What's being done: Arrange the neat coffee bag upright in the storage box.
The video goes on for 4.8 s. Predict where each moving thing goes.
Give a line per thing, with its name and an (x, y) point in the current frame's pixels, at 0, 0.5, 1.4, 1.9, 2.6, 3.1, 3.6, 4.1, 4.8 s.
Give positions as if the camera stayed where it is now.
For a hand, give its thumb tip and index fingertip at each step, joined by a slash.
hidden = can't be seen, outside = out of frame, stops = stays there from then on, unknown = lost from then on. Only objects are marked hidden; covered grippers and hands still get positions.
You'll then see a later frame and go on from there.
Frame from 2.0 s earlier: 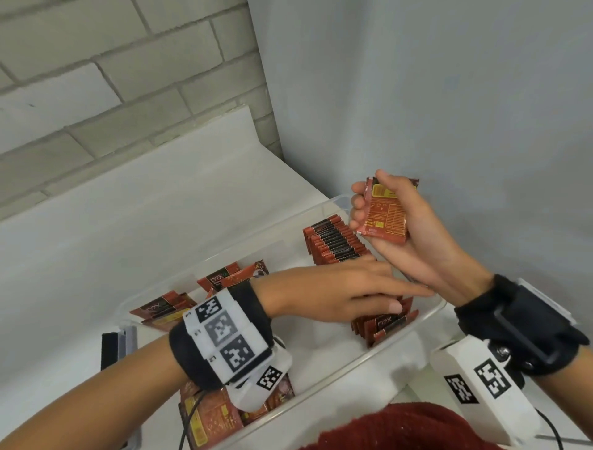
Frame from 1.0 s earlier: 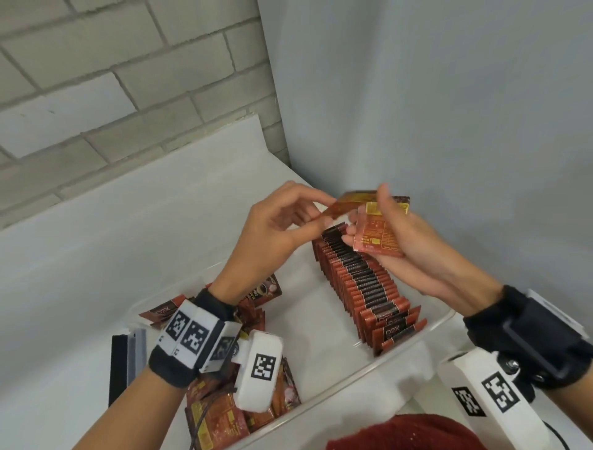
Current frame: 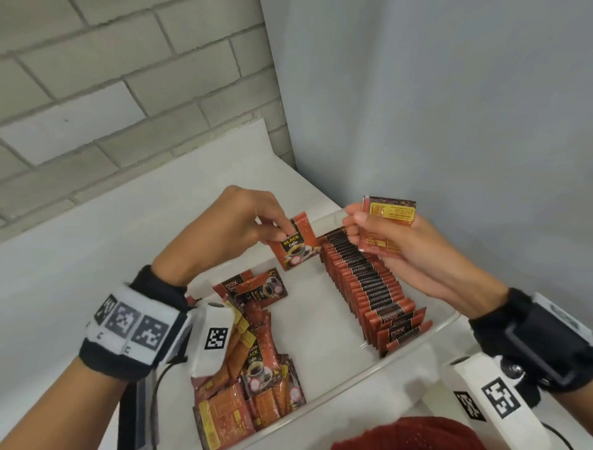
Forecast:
red coffee sachet: (295, 243) (305, 271) (309, 270) (304, 275) (304, 275) hidden hidden hidden hidden
red coffee sachet: (386, 225) (388, 225) (385, 229) (357, 216) (311, 247) (301, 268) stops
left hand: (286, 236)/(295, 231) (294, 257)/(308, 262) (295, 259)/(306, 253) (328, 212)/(329, 242) (302, 241)/(302, 243) (279, 287)/(289, 295) (305, 296)/(321, 276) (355, 349)/(379, 340) (352, 356)/(379, 334)
right hand: (361, 217)/(346, 211) (365, 212)/(347, 210) (367, 205)/(345, 208) (360, 219)/(349, 208) (312, 230)/(301, 227) (302, 245)/(296, 250) (306, 239)/(302, 242) (397, 327)/(389, 326) (398, 332)/(387, 333)

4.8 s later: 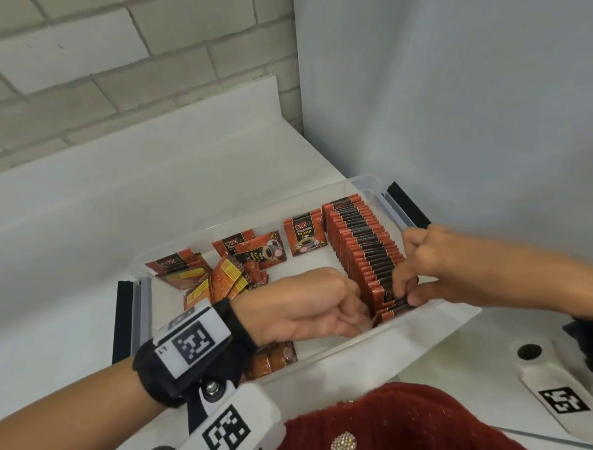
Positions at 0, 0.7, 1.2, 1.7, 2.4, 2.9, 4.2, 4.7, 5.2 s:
bunch of red coffee sachets: (248, 251) (248, 251) (248, 251) (252, 250) (256, 249) (226, 253) (206, 271) (198, 272) (182, 219)
left hand: (350, 321)/(378, 303) (354, 314)/(393, 300) (356, 316)/(386, 302) (286, 256)/(306, 260) (225, 271)/(262, 253) (202, 259)/(232, 228) (188, 276)/(197, 267) (174, 281)/(192, 260) (169, 194)/(180, 195)
right hand: (398, 302)/(386, 302) (390, 299)/(389, 301) (407, 308)/(408, 310) (377, 298)/(382, 301) (271, 272)/(267, 256) (225, 278)/(240, 248) (209, 273)/(227, 266) (190, 288)/(194, 263) (183, 205)/(187, 210)

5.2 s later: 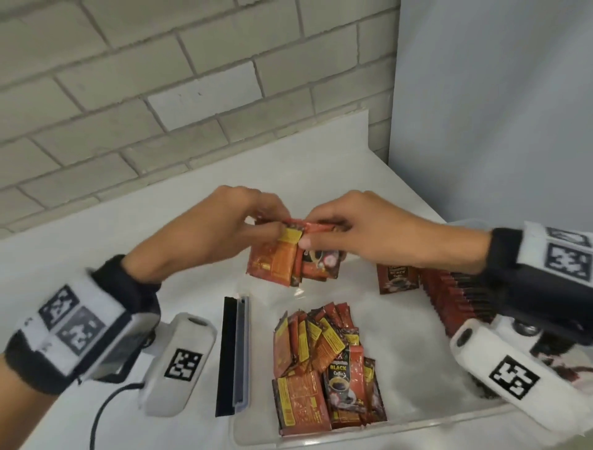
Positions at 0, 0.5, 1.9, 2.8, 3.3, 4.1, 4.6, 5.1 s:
bunch of red coffee sachets: (295, 252) (363, 178) (349, 188) (351, 189) (357, 189) (347, 179) (362, 187) (349, 199)
left hand: (286, 228)/(294, 230) (348, 142)/(338, 120) (354, 186)/(356, 172) (352, 187)/(352, 172) (340, 180)/(353, 172) (330, 172)/(339, 157) (351, 174)/(369, 166) (330, 175)/(363, 174)
right hand: (298, 240)/(298, 244) (360, 156)/(356, 149) (372, 176)/(370, 168) (377, 177)/(371, 177) (375, 177)/(372, 168) (371, 177)/(366, 167) (367, 180)/(360, 162) (354, 188)/(343, 173)

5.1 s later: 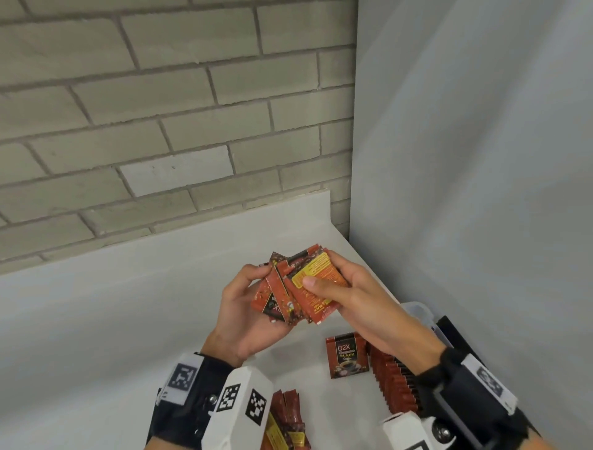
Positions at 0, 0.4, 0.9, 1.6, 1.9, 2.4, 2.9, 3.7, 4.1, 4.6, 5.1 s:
bunch of red coffee sachets: (299, 285) (295, 289) (301, 310) (304, 301) (298, 289) (303, 289) (296, 290) (281, 277) (281, 278) (300, 295) (319, 307)
red coffee sachet: hidden hidden hidden hidden hidden (313, 290) (324, 298) (309, 276) (330, 328) (344, 366) (357, 378)
left hand: (280, 265)/(313, 261) (315, 303)/(330, 272) (323, 297)/(330, 291) (318, 273)/(329, 284) (313, 288)/(323, 270) (313, 285)/(323, 271) (318, 295)/(323, 269) (310, 293)/(304, 250) (304, 268)/(307, 258) (315, 287)/(324, 281) (338, 303)/(344, 310)
right hand: (304, 276)/(296, 258) (308, 267)/(299, 257) (279, 342)/(271, 258) (284, 332)/(281, 264) (307, 271)/(309, 238) (324, 263)/(317, 257) (331, 252)/(330, 262) (323, 276)/(328, 268) (339, 306)/(337, 303) (352, 350)/(352, 347) (368, 354)/(370, 350)

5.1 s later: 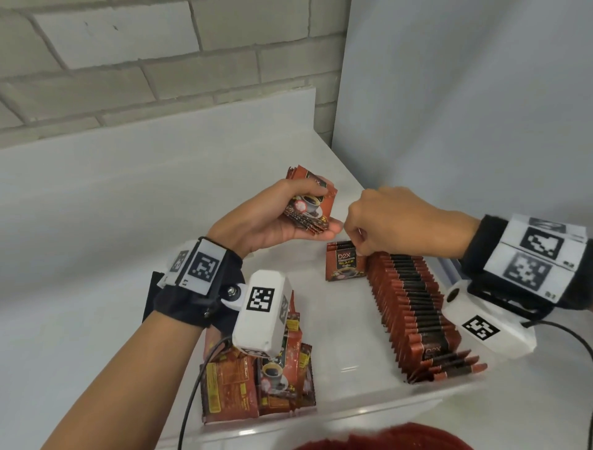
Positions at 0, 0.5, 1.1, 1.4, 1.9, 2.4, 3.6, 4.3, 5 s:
bunch of red coffee sachets: (309, 199) (312, 195) (303, 192) (299, 186) (296, 185) (299, 187) stops
red coffee sachet: hidden hidden (330, 206) (347, 217) (347, 263) (349, 266) (352, 267) hidden hidden
red coffee sachet: hidden hidden hidden hidden hidden hidden (346, 214) (352, 269) (353, 271)
left hand: (329, 194)/(335, 202) (324, 188)/(339, 173) (333, 203)/(341, 171) (324, 170)/(330, 164) (312, 166)/(321, 164) (314, 181)/(325, 165) (323, 167)/(332, 181) (308, 164)/(323, 177) (313, 176)/(323, 183)
right hand: (353, 246)/(357, 241) (356, 249)/(363, 249) (345, 190)/(341, 189) (357, 203)/(356, 200) (357, 258)/(361, 246) (358, 261)/(362, 248) (358, 200)/(357, 200) (361, 262)/(367, 256) (358, 253)/(365, 247)

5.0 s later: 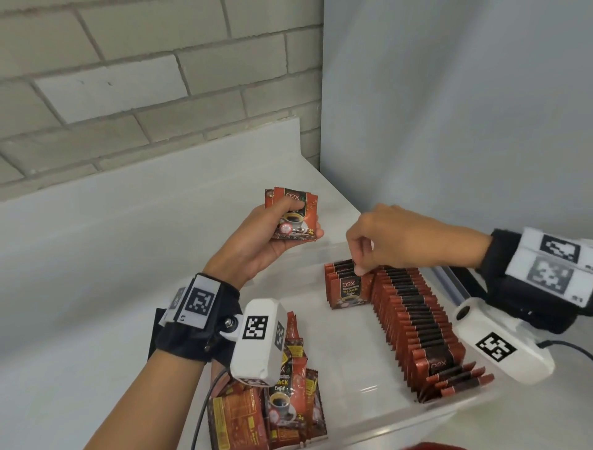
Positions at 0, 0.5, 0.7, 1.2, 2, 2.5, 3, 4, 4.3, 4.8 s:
bunch of red coffee sachets: (293, 213) (289, 215) (288, 212) (291, 212) (294, 214) (292, 211) (292, 208) (292, 208) (292, 208) (303, 207)
red coffee sachet: hidden (314, 223) (320, 230) (350, 291) (352, 296) (352, 296) (352, 296) hidden hidden hidden
red coffee sachet: hidden hidden hidden (292, 213) (300, 216) (312, 213) (320, 212) (351, 299) stops
left hand: (302, 202)/(312, 208) (322, 220)/(325, 208) (314, 199)/(321, 201) (301, 202)/(313, 202) (311, 209)/(315, 197) (322, 215)/(327, 203) (322, 220)/(327, 203) (302, 203)/(309, 197) (303, 206)/(309, 198) (313, 203)/(326, 199)
right hand: (353, 271)/(359, 265) (329, 203)/(327, 199) (337, 219)/(333, 216) (356, 277)/(356, 273) (343, 272)/(352, 262) (328, 196)/(326, 191) (329, 216)/(330, 210) (352, 298)/(361, 273) (351, 303)/(363, 278) (310, 222)/(311, 214)

